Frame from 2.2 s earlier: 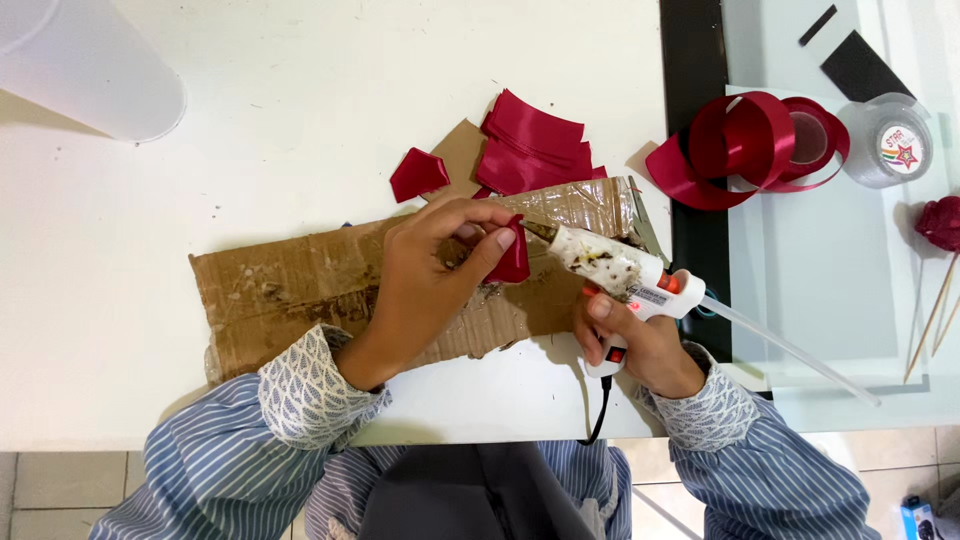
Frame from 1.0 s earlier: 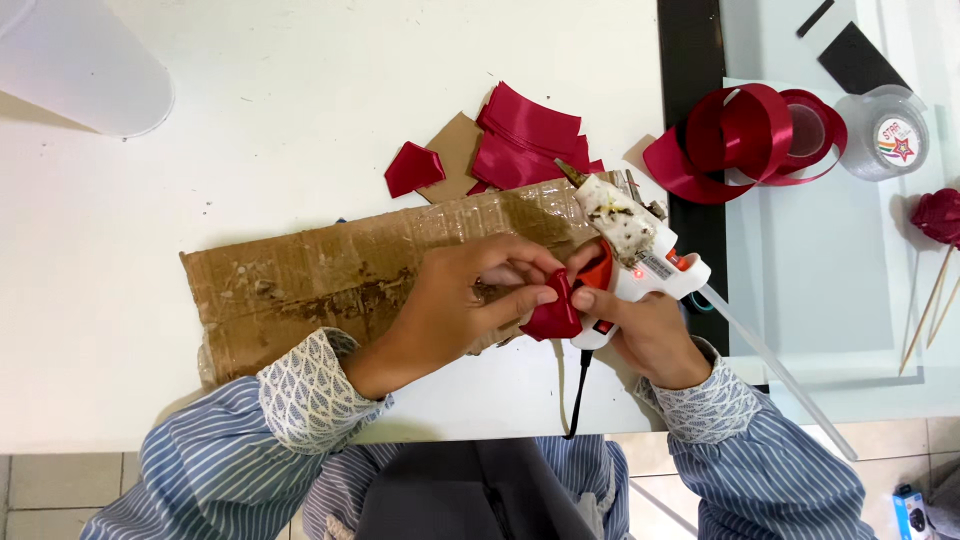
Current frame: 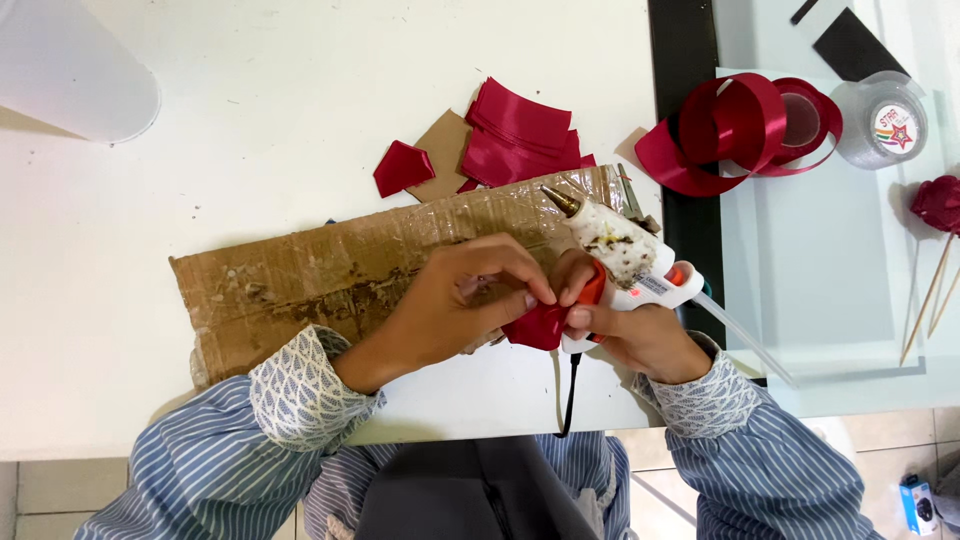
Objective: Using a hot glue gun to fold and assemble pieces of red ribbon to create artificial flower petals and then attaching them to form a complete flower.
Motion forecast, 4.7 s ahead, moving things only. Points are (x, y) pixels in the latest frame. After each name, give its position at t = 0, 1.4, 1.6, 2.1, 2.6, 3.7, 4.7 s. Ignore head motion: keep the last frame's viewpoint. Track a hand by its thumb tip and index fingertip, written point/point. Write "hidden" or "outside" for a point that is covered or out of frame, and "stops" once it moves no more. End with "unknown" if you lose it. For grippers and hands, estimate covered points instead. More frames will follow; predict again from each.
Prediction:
folded red ribbon petal: (537, 324) (543, 312) (551, 311) (546, 307) (547, 307) (540, 304) (542, 315)
left hand: (539, 295)/(551, 293) (544, 293)/(560, 269) (552, 307)/(561, 253) (545, 291)/(555, 233) (542, 294)/(555, 267) (554, 320)/(557, 257) (519, 292)/(521, 316)
right hand: (560, 319)/(560, 298) (551, 303)/(568, 294) (552, 300)/(569, 291) (548, 288)/(564, 281) (547, 293)/(565, 288) (546, 292)/(560, 294) (556, 298)/(567, 296)

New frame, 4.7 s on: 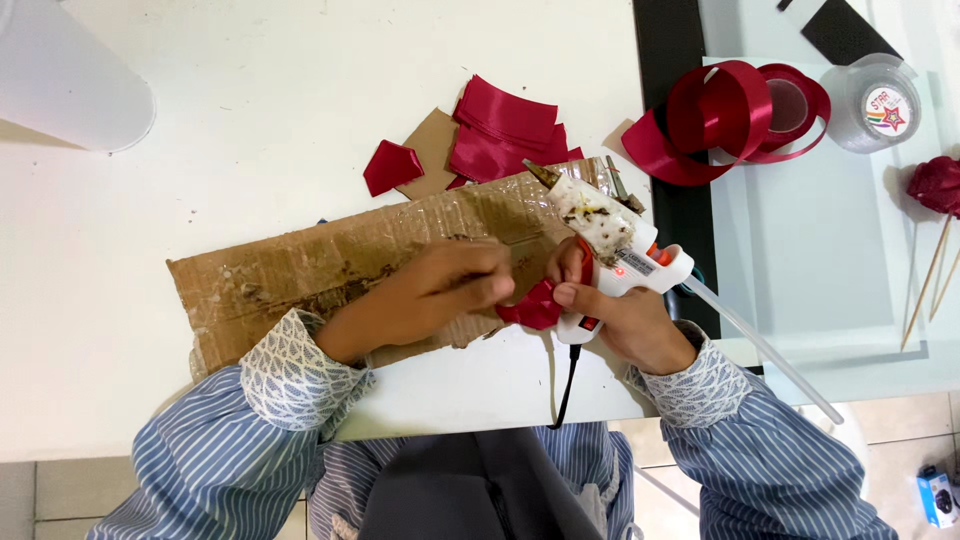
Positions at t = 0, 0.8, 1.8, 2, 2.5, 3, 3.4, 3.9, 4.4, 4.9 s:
folded red ribbon petal: (533, 307) (537, 308) (535, 284) (533, 280) (536, 289) (539, 299) (543, 300) (538, 302) (538, 307) (529, 308)
left hand: (505, 284)/(510, 309) (378, 139)/(348, 99) (521, 284)/(527, 272) (520, 276)/(521, 266) (521, 287)/(520, 282) (526, 294)/(527, 288) (532, 293)/(535, 290) (533, 279)/(540, 273) (534, 294)/(533, 286) (458, 217)/(479, 226)
right hand: (545, 290)/(558, 288) (563, 289)/(580, 286) (565, 274)/(576, 267) (572, 259)/(565, 256) (557, 274)/(547, 252) (551, 278)/(553, 254) (550, 280)/(558, 258) (546, 281)/(554, 266) (536, 286)/(543, 272) (539, 290)/(545, 278)

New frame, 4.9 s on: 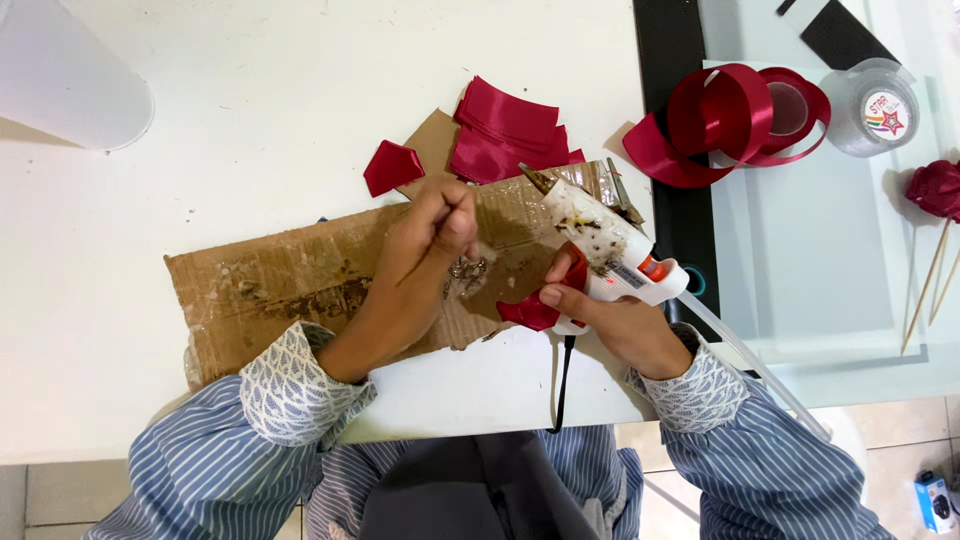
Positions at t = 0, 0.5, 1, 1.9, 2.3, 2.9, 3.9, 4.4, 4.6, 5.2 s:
white hot glue gun: (607, 247) (605, 247) (605, 243) (597, 250) (599, 246) stops
left hand: (460, 217)/(481, 226) (531, 287)/(522, 251) (527, 290)/(524, 286) (525, 284)/(523, 282) (494, 239)/(502, 248) (535, 286)/(524, 270) (522, 282)/(519, 278) (522, 286)/(519, 279) (521, 286)/(520, 280) (524, 279)/(524, 288)
right hand: (540, 292)/(546, 280) (539, 292)/(543, 279) (540, 283)/(541, 267) (539, 279)/(540, 275) (535, 276)/(539, 272) (540, 268)/(541, 262) (522, 270)/(528, 266) stops

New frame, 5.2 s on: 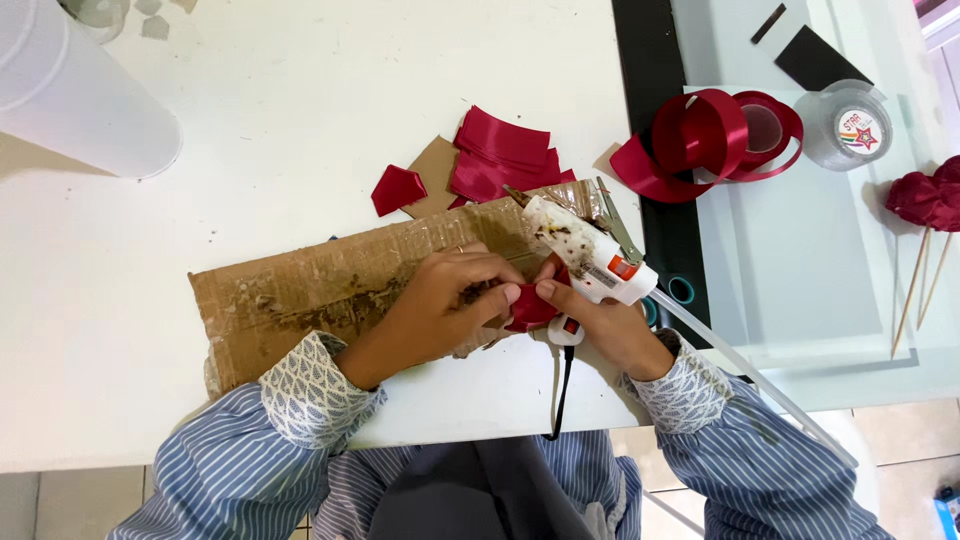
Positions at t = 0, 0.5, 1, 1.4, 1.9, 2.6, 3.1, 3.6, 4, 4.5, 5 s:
white hot glue gun: (585, 253) (595, 270) (601, 276) (597, 275) (597, 275) (594, 240) (580, 238) (589, 238) (588, 237) (584, 237) (600, 225)
folded red ribbon petal: (531, 307) (535, 329) (542, 338) (540, 338) (539, 335) (498, 257) (329, 170) (343, 185) (350, 197) (338, 200) (338, 200)
left hand: (518, 288)/(519, 297) (528, 305)/(530, 310) (535, 305)/(526, 318) (532, 305)/(525, 314) (530, 302)/(523, 314) (484, 253)/(489, 250) (325, 170)/(319, 174) (347, 191)/(342, 191) (338, 180)/(336, 184) (237, 162)/(257, 138) (258, 145)/(241, 125)
right hand: (525, 282)/(530, 279) (538, 305)/(539, 303) (551, 313)/(559, 330) (549, 310)/(554, 332) (549, 310)/(546, 323) (554, 269)/(546, 277) (547, 260)/(550, 275) (551, 256)/(555, 269) (549, 258)/(550, 270) (546, 262)/(546, 269) (564, 236)/(557, 254)

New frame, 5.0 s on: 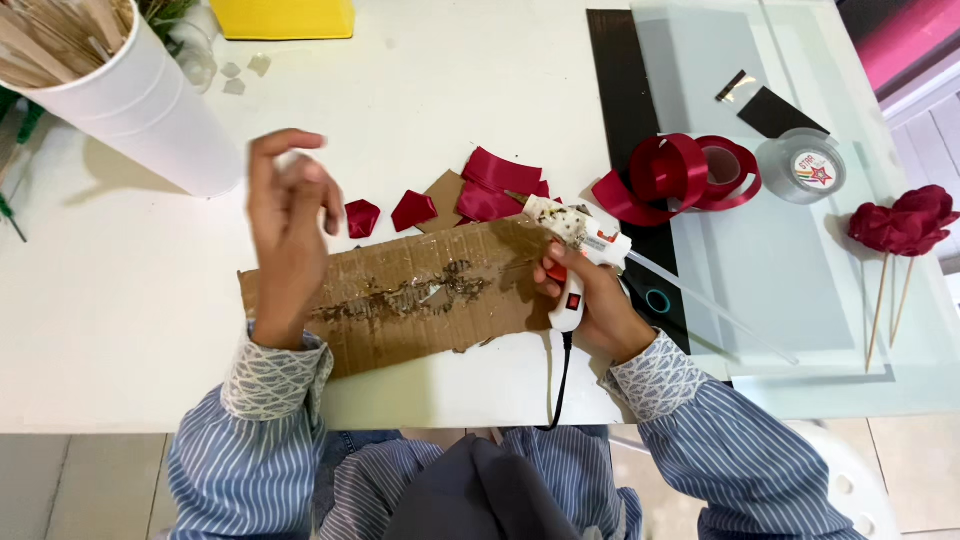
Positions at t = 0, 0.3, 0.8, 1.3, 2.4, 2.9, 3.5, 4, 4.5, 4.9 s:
white hot glue gun: (578, 239) (584, 236) (586, 234) (585, 233) (590, 236) (591, 230) (571, 241) (574, 251) stops
red ribbon strip: hidden (512, 176) (504, 182) (509, 265) (518, 281) (512, 263) (495, 266) (462, 227) stops
left hand: (307, 155)/(296, 141) (476, 192)/(483, 160) (477, 170)/(476, 176) (480, 234)/(489, 208) (477, 246)/(511, 235) (494, 253)/(500, 241) (495, 269)/(493, 249) (465, 213)/(459, 186) (453, 212)/(440, 173) (456, 210)/(444, 180)
right hand: (547, 247)/(542, 264) (585, 230)/(553, 262) (591, 229)/(552, 263) (551, 254)/(539, 256) (543, 271)/(552, 259) (585, 240)/(558, 255) (522, 269)/(542, 267) (547, 271)/(545, 295) (541, 277)/(545, 306) (542, 272)/(548, 304)

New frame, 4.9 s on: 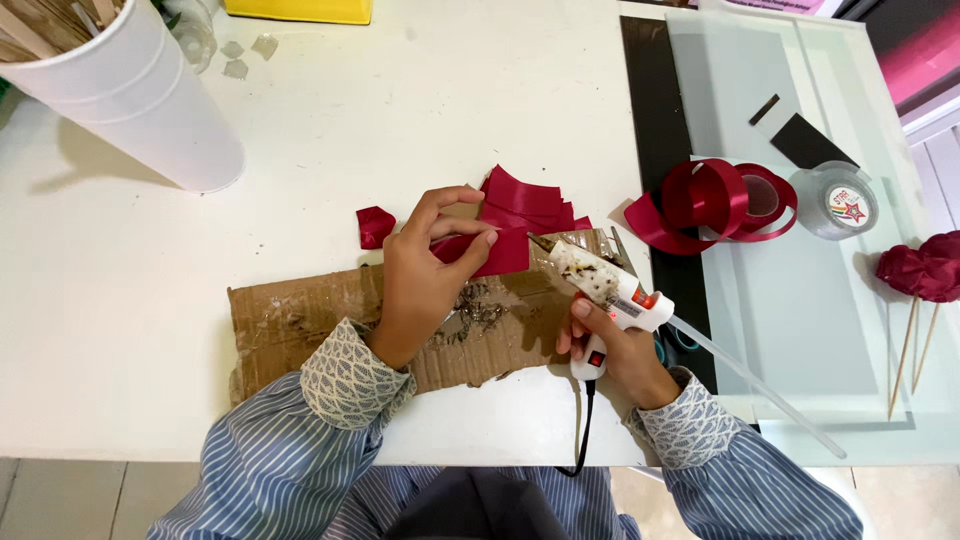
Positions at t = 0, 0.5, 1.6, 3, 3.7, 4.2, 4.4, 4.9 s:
red ribbon strip: (492, 252) (493, 255) (496, 258) (539, 315) (533, 311) (534, 313) (532, 312) (522, 309)
left hand: (489, 232)/(480, 198) (492, 232)/(485, 204) (498, 239)/(493, 218) (548, 300)/(560, 286) (543, 292)/(558, 288) (542, 291)/(553, 289) (541, 291)/(549, 286) (553, 302)/(556, 291)
right hand: (574, 302)/(576, 335) (574, 301)/(576, 338) (574, 302)/(586, 343) (566, 303)/(573, 299) (561, 308)/(565, 301) (561, 308)/(564, 300) (559, 309)/(565, 307) (548, 309)/(565, 314)

